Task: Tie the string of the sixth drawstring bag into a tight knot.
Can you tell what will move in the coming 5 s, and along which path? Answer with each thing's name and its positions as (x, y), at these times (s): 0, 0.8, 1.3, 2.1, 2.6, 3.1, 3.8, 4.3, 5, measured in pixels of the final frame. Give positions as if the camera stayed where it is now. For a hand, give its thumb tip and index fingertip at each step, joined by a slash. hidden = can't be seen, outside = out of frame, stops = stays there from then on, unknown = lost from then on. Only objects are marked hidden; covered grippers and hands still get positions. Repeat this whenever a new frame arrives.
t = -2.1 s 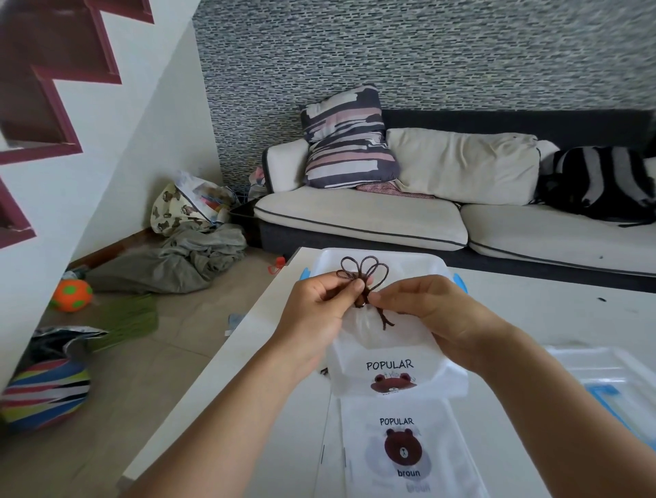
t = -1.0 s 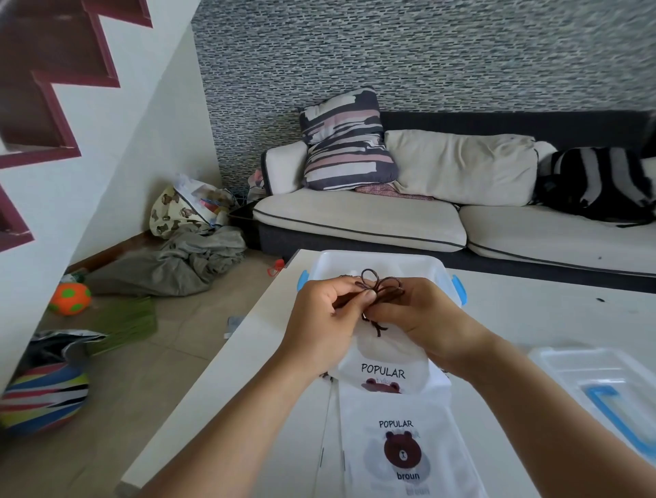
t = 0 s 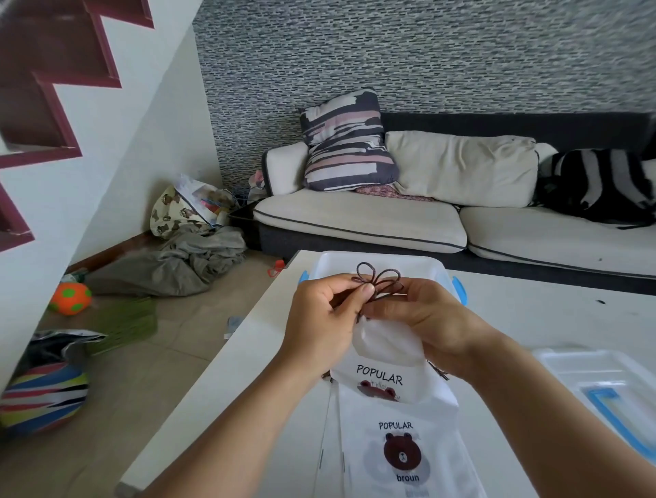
white bear-print drawstring bag: (384, 370) (380, 380) (384, 388) (407, 388) (404, 390) (400, 381) (398, 381) (392, 363) (389, 389)
right hand: (367, 314)/(357, 302) (366, 315)/(356, 301) (366, 307)/(361, 314) (375, 278)/(381, 294) (375, 306)/(371, 307) (371, 308)/(371, 314) (377, 318)/(372, 318) (377, 307)/(373, 313) (371, 319)/(367, 316)

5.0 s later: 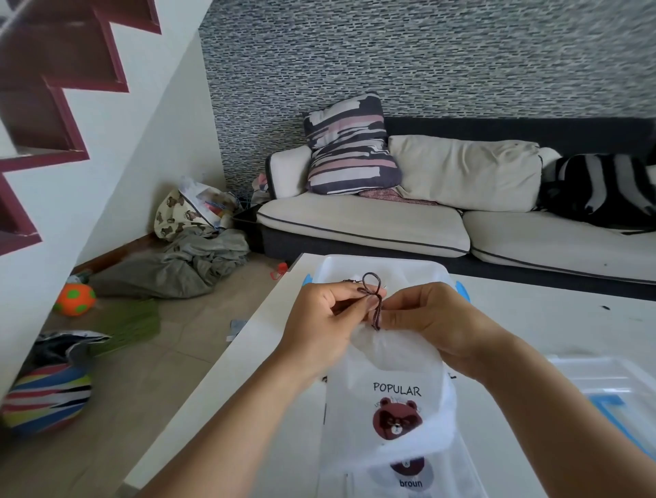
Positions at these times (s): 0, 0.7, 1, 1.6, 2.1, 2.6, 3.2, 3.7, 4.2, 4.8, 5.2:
white bear-print drawstring bag: (393, 393) (413, 394) (420, 407) (396, 399) (396, 382) (398, 380) (390, 395) (396, 403) (397, 404) (412, 399) (411, 371)
left hand: (370, 298)/(384, 294) (373, 300)/(389, 293) (371, 301)/(391, 292) (376, 298)/(389, 293) (371, 297)/(384, 289) (368, 294)/(381, 284) (376, 293)/(388, 288) (373, 300)/(386, 291) (369, 295)/(381, 288) (374, 290)/(386, 283) (367, 280)/(377, 272)
right hand: (375, 323)/(371, 320) (378, 317)/(390, 324) (382, 318)/(406, 320) (392, 316)/(368, 312) (386, 323)/(373, 317) (384, 313)/(373, 315) (392, 319)/(394, 307) (379, 323)/(384, 314) (372, 316)/(371, 321) (395, 312)/(392, 318) (404, 283)/(379, 295)

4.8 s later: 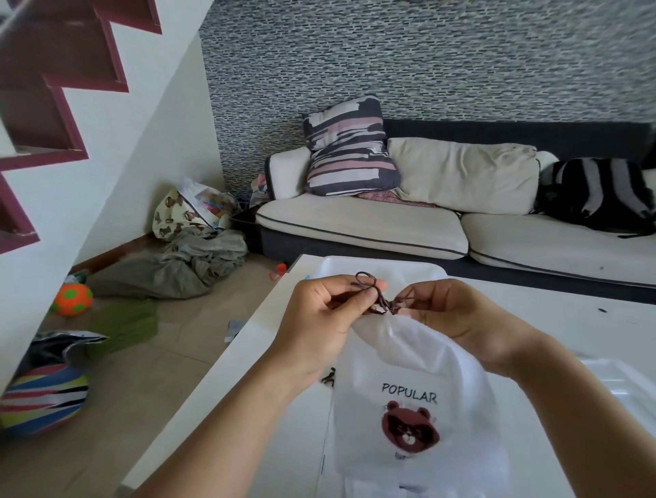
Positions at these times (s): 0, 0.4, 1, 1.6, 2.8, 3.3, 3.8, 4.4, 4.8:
white bear-print drawstring bag: (412, 400) (411, 373) (404, 370) (406, 380) (404, 393) (408, 392) (407, 389) (393, 393) (394, 394)
left hand: (374, 292)/(387, 285) (368, 282)/(378, 274) (358, 284)/(375, 273) (369, 293)/(379, 281) (365, 299)/(368, 295) (370, 294)/(380, 304) (362, 305)/(370, 302) (352, 301)/(361, 296) (353, 297)/(353, 312)
right hand: (396, 314)/(393, 319) (404, 285)/(380, 297) (385, 274)/(378, 288) (379, 309)/(372, 308) (375, 295)/(375, 316) (375, 296)/(366, 300) (373, 299)/(381, 325) (373, 295)/(365, 308) (367, 298)/(364, 314)

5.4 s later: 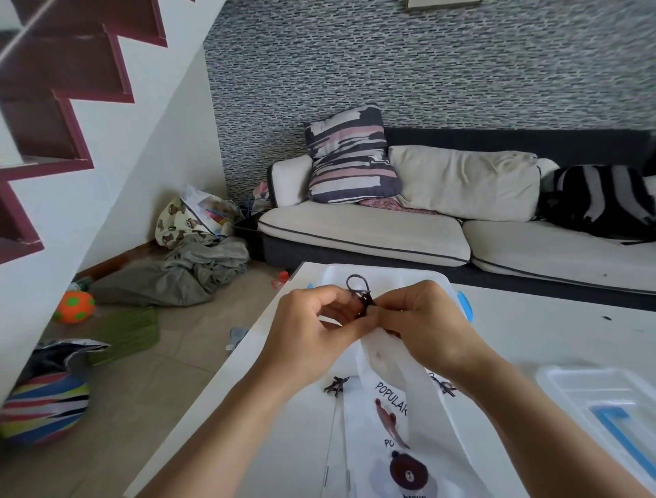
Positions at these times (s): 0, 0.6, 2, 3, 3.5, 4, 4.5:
white bear-print drawstring bag: (406, 406) (429, 412) (408, 405) (409, 387) (402, 385) (400, 383) (384, 402)
left hand: (374, 318)/(367, 314) (394, 321)/(389, 318) (376, 309)/(377, 298) (352, 308)/(357, 291) (360, 311)/(351, 294) (338, 320)/(342, 305) (328, 319)/(331, 322)
right hand: (372, 312)/(394, 337) (378, 307)/(369, 319) (372, 312)/(372, 331) (368, 308)/(368, 324) (368, 308)/(372, 326) (371, 303)/(375, 317) (382, 315)/(371, 318)

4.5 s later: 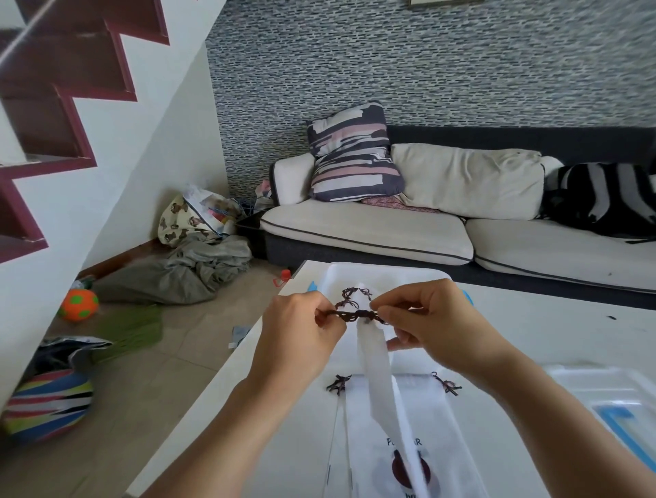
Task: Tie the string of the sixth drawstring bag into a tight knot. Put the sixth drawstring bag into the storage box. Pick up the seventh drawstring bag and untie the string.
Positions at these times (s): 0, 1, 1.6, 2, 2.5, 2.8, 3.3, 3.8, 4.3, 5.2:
white bear-print drawstring bag: (387, 400) (389, 372) (388, 265) (364, 291) (373, 289) stops
white bear-print drawstring bag: (418, 450) (418, 450) (418, 450) (418, 450) (418, 450) (405, 454) (391, 380) (331, 366) (372, 353) (391, 417)
left hand: (331, 317)/(333, 320) (396, 339)/(373, 307) (355, 284)/(357, 280) (341, 308)/(336, 296) (347, 352)/(331, 340) (358, 372)/(338, 363) (371, 335)/(334, 313) (312, 279)/(317, 278) (282, 277)/(289, 281) (368, 282)/(388, 305)
right hand: (384, 314)/(374, 316) (382, 282)/(371, 278) (423, 294)/(394, 262) (365, 318)/(379, 308) (355, 327)/(383, 333) (418, 394)/(425, 387) (417, 303)/(423, 305) (416, 315)/(417, 330) (454, 266)/(464, 287) (381, 265)/(375, 232)

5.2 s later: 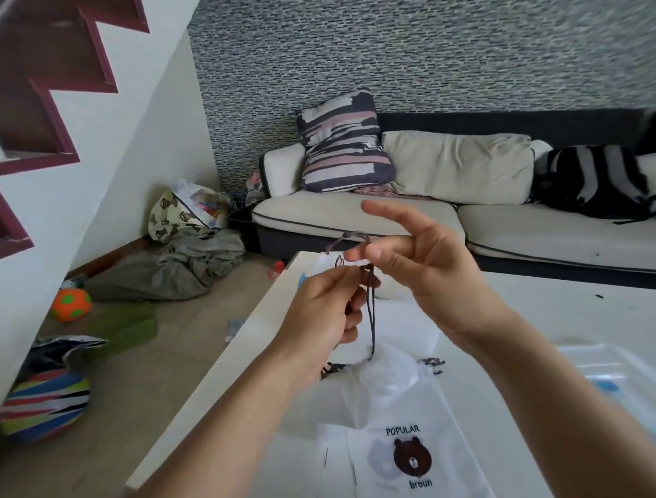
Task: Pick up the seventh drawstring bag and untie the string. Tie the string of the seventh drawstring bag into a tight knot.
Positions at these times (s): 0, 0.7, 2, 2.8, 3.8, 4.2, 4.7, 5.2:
white bear-print drawstring bag: (374, 392) (390, 413) (350, 381) (382, 337) (356, 351) (353, 377) (375, 361) (363, 368)
left hand: (357, 267)/(378, 289) (347, 300)/(379, 310) (327, 267)/(340, 276) (241, 256)/(250, 264) (339, 273)/(329, 313) (339, 286)/(350, 309) (352, 290)/(368, 301) (351, 290)/(369, 295)
right hand: (369, 250)/(362, 217) (360, 274)/(366, 296) (357, 287)/(361, 332) (437, 267)/(441, 268) (367, 316)/(390, 335) (372, 319)/(371, 332) (365, 295)/(370, 315) (374, 280)/(372, 299)

